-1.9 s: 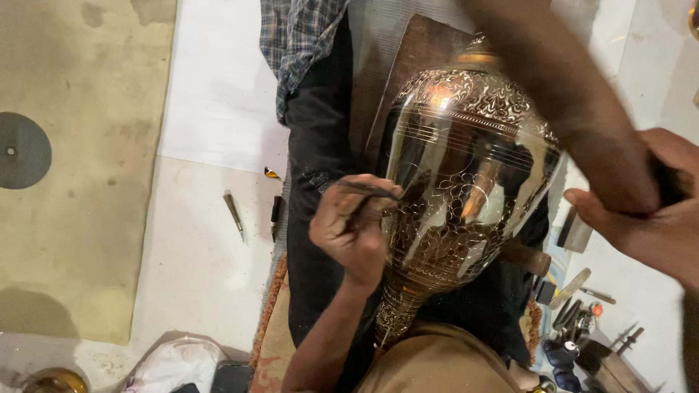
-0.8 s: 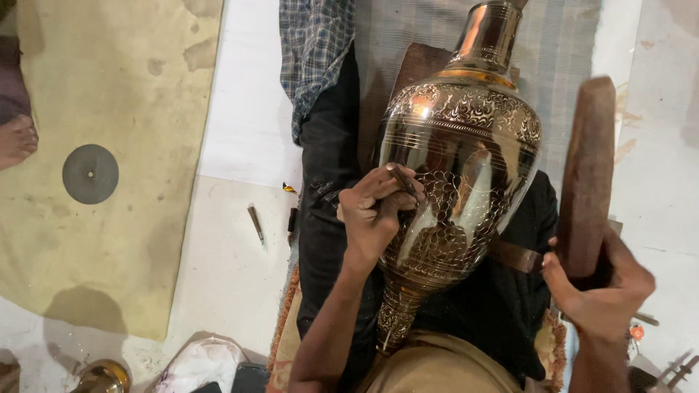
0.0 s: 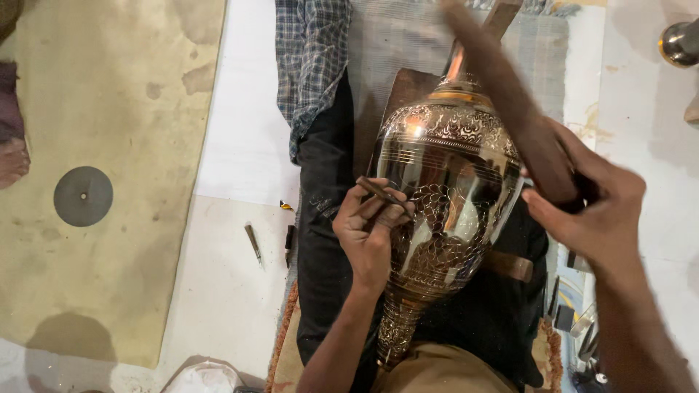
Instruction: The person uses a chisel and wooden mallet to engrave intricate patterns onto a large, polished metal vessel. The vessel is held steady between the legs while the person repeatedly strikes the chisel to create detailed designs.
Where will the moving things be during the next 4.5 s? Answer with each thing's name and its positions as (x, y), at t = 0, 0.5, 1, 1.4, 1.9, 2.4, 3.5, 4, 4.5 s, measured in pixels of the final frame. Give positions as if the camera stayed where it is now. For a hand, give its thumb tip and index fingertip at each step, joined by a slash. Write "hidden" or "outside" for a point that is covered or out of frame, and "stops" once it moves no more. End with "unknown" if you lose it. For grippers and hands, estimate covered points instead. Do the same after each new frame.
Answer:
dark wooden mallet stick: (516, 107) (540, 262) (507, 143) (482, 151) (471, 143) (479, 170) (521, 260) (538, 290) (524, 200)
thin metal chisel: (384, 195) (432, 184) (441, 191) (444, 194) (443, 195) hidden (501, 219) (485, 250) (475, 200)
left hand: (396, 203)/(390, 183) (438, 199)/(437, 173) (425, 213)/(437, 173) (428, 202)/(445, 167) (430, 212)/(440, 177) (430, 207)/(442, 186) (452, 223)/(504, 213) (446, 222)/(495, 245) (453, 199)/(480, 188)
right hand: (528, 190)/(555, 124) (528, 311)/(558, 274) (567, 225)/(580, 148) (585, 210)/(514, 131) (566, 210)/(522, 138) (581, 213)/(493, 154) (564, 315)/(540, 305) (510, 328)/(559, 309) (601, 277)/(590, 208)

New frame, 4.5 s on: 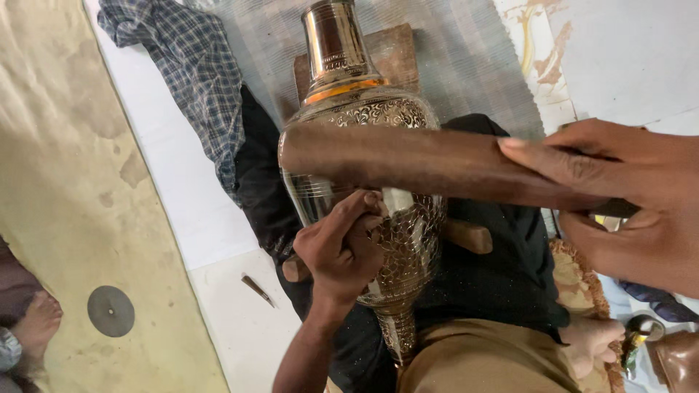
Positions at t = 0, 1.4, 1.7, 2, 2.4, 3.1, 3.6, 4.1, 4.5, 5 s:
dark wooden mallet stick: (448, 164) (385, 182) (476, 149) (506, 194) (463, 195) (453, 204) (484, 230) (419, 195) (332, 224) (313, 207)
thin metal chisel: (375, 204) (349, 216) (404, 188) (425, 192) (413, 201) (403, 211) (376, 216) (349, 222) hidden hidden
left hand: (354, 210)/(370, 192) (356, 222)/(339, 202) (372, 200)/(398, 175) (378, 223)/(419, 176) (381, 222)/(417, 185) (371, 223)/(424, 192) (386, 199)/(421, 172) (352, 224)/(332, 212) (372, 220)/(343, 214) (368, 233)/(344, 204)
right hand: (570, 217)/(517, 149) (491, 243)/(479, 172) (501, 246)/(529, 181) (518, 275)/(547, 214) (530, 264)/(554, 206) (515, 270)/(540, 213) (500, 288)/(533, 240) (488, 265)/(496, 211) (484, 234)/(376, 200) (451, 211)/(339, 183)

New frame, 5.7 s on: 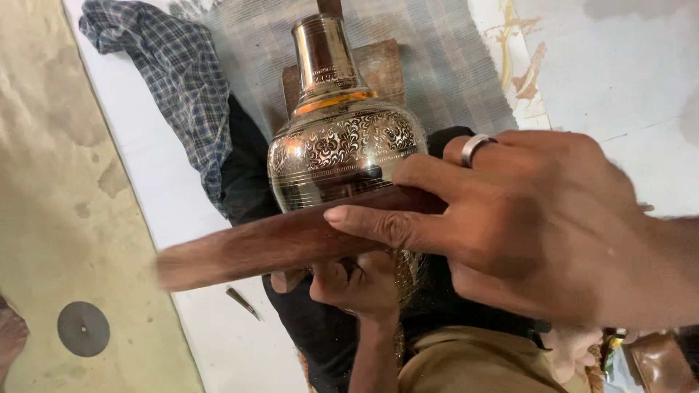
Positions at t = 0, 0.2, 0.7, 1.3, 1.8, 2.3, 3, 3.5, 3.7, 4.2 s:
dark wooden mallet stick: (306, 238) (341, 222) (315, 219) (478, 211) (479, 202) stops
large engraved metal vase: (352, 196) (352, 196) (352, 196) (352, 196) (383, 189) (389, 179) (378, 199) (372, 202) (371, 201) (361, 206)
left hand: (360, 228)/(338, 213) (359, 226)/(339, 213) (342, 223)/(323, 213) (207, 222)/(219, 222) (288, 117)/(310, 112) (299, 112)/(321, 104) (297, 118)/(319, 107) (296, 124)/(307, 106) (315, 135)/(319, 113) (303, 124)/(315, 109)
right hand: (459, 232)/(357, 214) (446, 225)/(345, 205) (471, 217)/(381, 182) (469, 268)/(471, 248) (474, 245)/(470, 240) (476, 243)/(474, 238) (476, 241)/(471, 233) (475, 244)/(467, 227) stops

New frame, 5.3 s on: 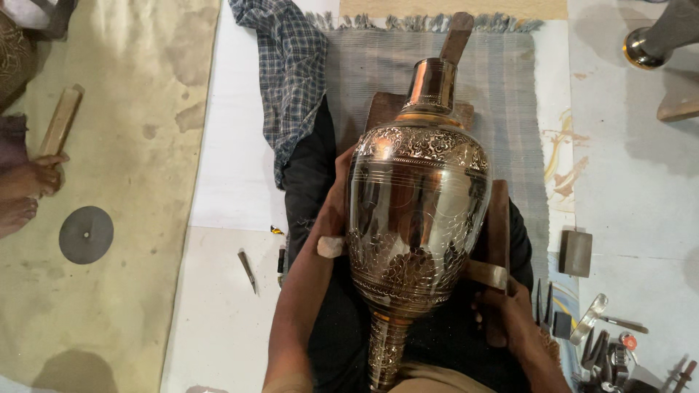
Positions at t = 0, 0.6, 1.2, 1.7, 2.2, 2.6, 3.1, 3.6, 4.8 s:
dark wooden mallet stick: (497, 257) (498, 259) (542, 259) (486, 236) (467, 230) (417, 200) (419, 208) (463, 224) (461, 208)
thin metal chisel: hidden hidden (286, 190) (392, 223) (406, 226) (414, 226) (424, 225) (434, 225) (428, 229)
left hand: (356, 150)/(373, 148) (351, 161)/(366, 148) (305, 182)/(289, 198) (414, 236)/(404, 216) (408, 233)/(405, 211) (405, 234)/(397, 218) (413, 230)/(414, 225) (417, 225)/(441, 216) (411, 228)/(432, 219)
right hand: (482, 293)/(480, 281) (483, 294)/(480, 281) (514, 306)/(520, 292) (509, 287)/(532, 244) (500, 288)/(520, 241) (507, 254)/(493, 195) (508, 246)/(445, 197) (538, 307)/(533, 238) (546, 286)/(528, 213)

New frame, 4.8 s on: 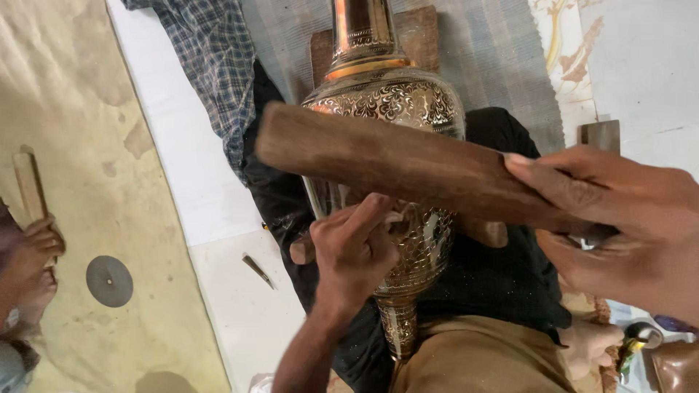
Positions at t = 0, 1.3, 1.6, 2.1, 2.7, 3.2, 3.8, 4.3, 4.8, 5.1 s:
dark wooden mallet stick: (426, 169) (544, 236) (516, 221) (527, 176) (422, 162) (391, 181) (388, 186) (361, 207) (376, 195) (471, 159)
thin metal chisel: (391, 210) (448, 201) (446, 204) (439, 192) (398, 196) (384, 207) (368, 219) (389, 215) (410, 210) (424, 208)
left hand: (373, 213)/(391, 199) (403, 197)/(460, 187) (399, 198)/(457, 190) (408, 205)/(441, 178) (378, 215)/(400, 177) (365, 217)/(383, 195) (361, 228)/(353, 207) (370, 230)/(364, 213) (374, 227)/(392, 209) (386, 230)/(418, 198)
right hand: (553, 240)/(509, 161) (514, 287)/(544, 260) (514, 284)/(544, 247) (534, 256)/(566, 194) (532, 232)/(497, 169) (527, 215)/(457, 153) (496, 238)/(468, 175) (511, 226)/(398, 195) (518, 219)/(446, 164) (540, 244)/(545, 176)

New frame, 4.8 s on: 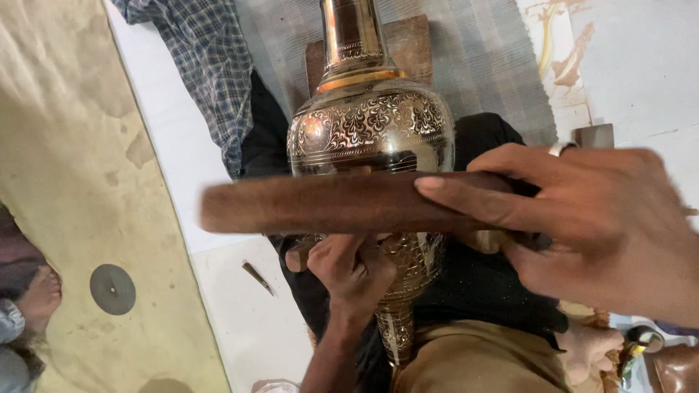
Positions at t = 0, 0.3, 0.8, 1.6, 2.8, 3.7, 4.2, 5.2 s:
dark wooden mallet stick: (360, 203) (457, 166) (489, 229) (479, 220) (284, 270) (482, 116) (334, 177) (423, 192)
thin metal chisel: (397, 217) (410, 214) (433, 236) (415, 219) hidden (359, 213) hidden hidden
left hand: (363, 233)/(379, 216) (374, 237)/(403, 206) (384, 233)/(451, 228) (383, 223)/(431, 208) (354, 233)/(348, 225) (369, 218)/(344, 201) (363, 220)/(351, 205) (376, 227)/(398, 204)
right hand: (501, 225)/(427, 174) (526, 250)/(528, 183) (508, 294)/(539, 259) (517, 289)/(551, 237) (445, 255)/(326, 235) (480, 234)/(480, 205) (487, 224)/(462, 162) (533, 241)/(532, 220)

